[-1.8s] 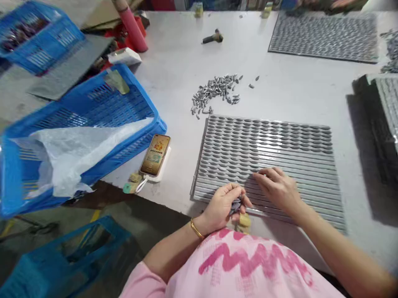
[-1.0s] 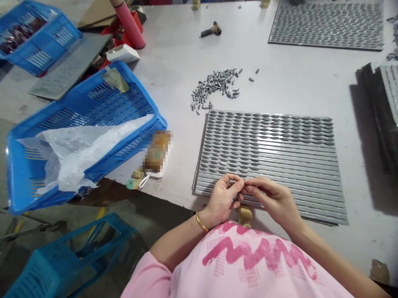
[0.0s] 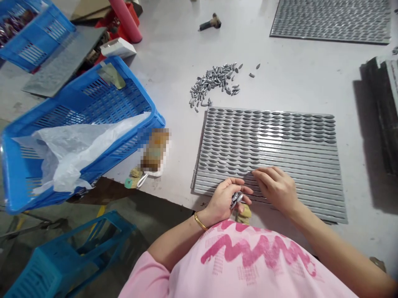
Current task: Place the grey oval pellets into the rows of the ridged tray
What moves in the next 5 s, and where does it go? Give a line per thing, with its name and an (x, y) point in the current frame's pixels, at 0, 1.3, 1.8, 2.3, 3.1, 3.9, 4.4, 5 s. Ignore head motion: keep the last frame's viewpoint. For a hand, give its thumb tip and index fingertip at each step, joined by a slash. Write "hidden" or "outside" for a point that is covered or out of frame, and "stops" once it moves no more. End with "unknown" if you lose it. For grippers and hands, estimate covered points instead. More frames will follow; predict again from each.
handful of grey oval pellets: (236, 199) (238, 201) (224, 195) (210, 189) (230, 199) (242, 185) (241, 179) (239, 178)
grey oval pellet: hidden hidden (241, 190) (260, 179) (251, 175) hidden hidden hidden
grey oval pellet: hidden hidden hidden hidden (242, 182) (259, 168) (264, 138) hidden
left hand: (242, 187)/(241, 183) (239, 178)/(252, 179) (242, 185)/(239, 191) (214, 177)/(218, 175) (243, 186)/(244, 183) (250, 167)/(252, 170) (248, 170)/(251, 168) (244, 173)/(246, 161)
right hand: (258, 177)/(251, 175) (243, 191)/(235, 190) (247, 194)/(244, 191) (266, 185)/(260, 183) (257, 179)/(252, 179) (269, 174)/(261, 172) (268, 140)/(263, 141) (268, 142)/(263, 140)

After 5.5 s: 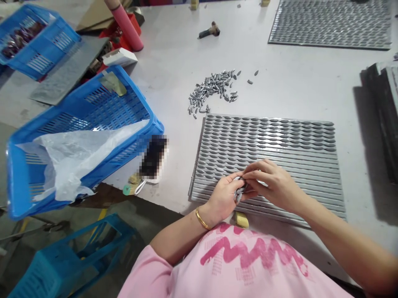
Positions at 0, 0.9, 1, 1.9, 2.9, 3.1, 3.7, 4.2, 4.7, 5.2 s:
handful of grey oval pellets: (239, 192) (244, 188) (243, 188) (242, 190) (243, 188) (243, 188) (240, 190) (228, 186) (239, 192) (238, 191)
grey oval pellet: hidden hidden hidden (255, 176) (262, 154) hidden hidden hidden hidden hidden
grey oval pellet: hidden hidden hidden hidden hidden hidden (256, 179) (265, 160) (262, 157) hidden
left hand: (252, 182)/(254, 175) (254, 187)/(252, 179) (254, 187)/(252, 179) (253, 177)/(253, 173) (249, 173)/(251, 174) (242, 168)/(252, 171) (261, 182)/(254, 184) (231, 170)/(239, 167) (245, 177)/(246, 181) (237, 171)/(252, 174)
right hand: (249, 179)/(242, 179) (267, 153)/(260, 152) (268, 154)/(259, 152) (262, 179)/(259, 178) (268, 157)/(262, 156) (267, 162)/(259, 156) (263, 184)/(258, 180) (273, 164)/(266, 163) (269, 162)/(264, 160) (265, 166)/(261, 161)

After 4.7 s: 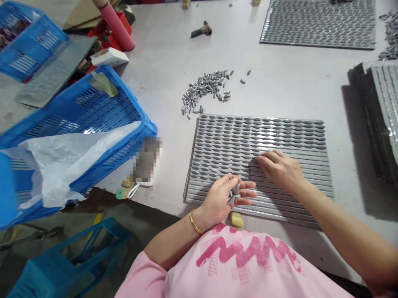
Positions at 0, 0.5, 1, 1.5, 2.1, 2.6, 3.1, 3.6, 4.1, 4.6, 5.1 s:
handful of grey oval pellets: (233, 194) (232, 192) (232, 202) hidden hidden (146, 187) (191, 199) (208, 206) hidden hidden hidden
grey oval pellet: hidden hidden hidden (245, 191) (270, 175) (262, 168) (256, 163) (257, 165) hidden hidden hidden
grey oval pellet: hidden hidden hidden hidden hidden hidden hidden hidden (231, 192) (228, 188) (264, 189)
left hand: (238, 178)/(239, 183) (231, 173)/(245, 175) (232, 175)/(242, 187) (247, 194)/(243, 194) (141, 162)/(146, 163) (144, 170)/(145, 167) (194, 188)/(193, 183) (215, 187)/(218, 187) (229, 195)/(228, 192) (224, 191)/(229, 189) (150, 157)/(139, 157)
right hand: (262, 162)/(257, 160) (258, 166)/(254, 162) (246, 190)/(234, 185) (252, 196)/(247, 194) (277, 180)/(273, 177) (268, 171)/(265, 171) (261, 167)/(257, 166) (263, 169)/(258, 169) (233, 201)/(235, 189) (230, 195)/(234, 184) (263, 192)/(265, 183)

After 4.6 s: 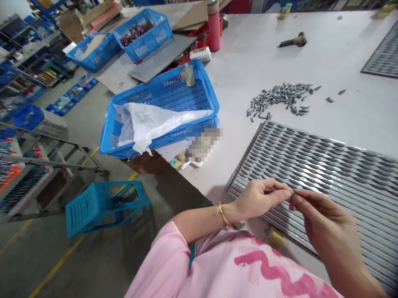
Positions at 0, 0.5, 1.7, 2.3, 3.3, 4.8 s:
handful of grey oval pellets: hidden hidden hidden (256, 186) (295, 207) (299, 208)
grey oval pellet: (292, 192) (339, 212) (334, 202) (317, 188) hidden hidden
left hand: (293, 192)/(293, 194) (208, 139)/(197, 136) unknown
right hand: (294, 199)/(296, 193) (341, 214)/(340, 207) (339, 208)/(334, 206) (328, 196)/(315, 190) (315, 210)/(303, 203) (323, 212)/(315, 206)

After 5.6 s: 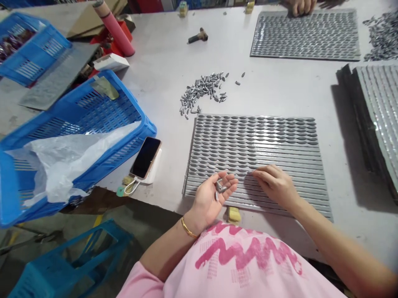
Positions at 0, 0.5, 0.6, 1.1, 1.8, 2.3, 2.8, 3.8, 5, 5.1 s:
handful of grey oval pellets: (220, 189) (232, 191) (233, 193) (238, 201) (236, 198) (235, 199) (236, 193) hidden (238, 189) (240, 188)
grey oval pellet: hidden hidden hidden hidden hidden hidden hidden (252, 185) (255, 174) hidden
left hand: (218, 174)/(223, 172) (227, 172)/(242, 176) (229, 171)/(245, 177) (248, 182)/(256, 189) (244, 185)/(245, 186) (242, 185)/(244, 185) (238, 177)/(244, 180) (250, 190)/(248, 188) (238, 171)/(245, 175) (238, 167)/(247, 172)
right hand: (259, 175)/(252, 175) (258, 177)/(250, 173) (254, 181)/(245, 174) (258, 191)/(245, 188) (260, 181)/(252, 179) (262, 182)/(251, 179) (263, 182)/(251, 179) (260, 189)/(255, 187) (261, 182)/(252, 178) (261, 183)/(252, 174)

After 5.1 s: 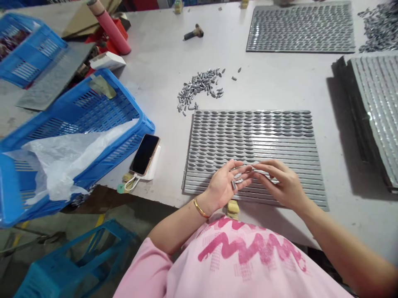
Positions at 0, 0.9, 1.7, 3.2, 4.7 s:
handful of grey oval pellets: (236, 180) (249, 178) (237, 164) hidden hidden
left hand: (234, 161)/(243, 165) (264, 162)/(261, 168) (240, 155)/(245, 152) (259, 154)/(253, 156) (246, 146)/(251, 150)
right hand: (257, 176)/(248, 167) (265, 167)/(262, 165) (263, 139)/(254, 138) (261, 162)/(253, 156) (254, 163)/(249, 162)

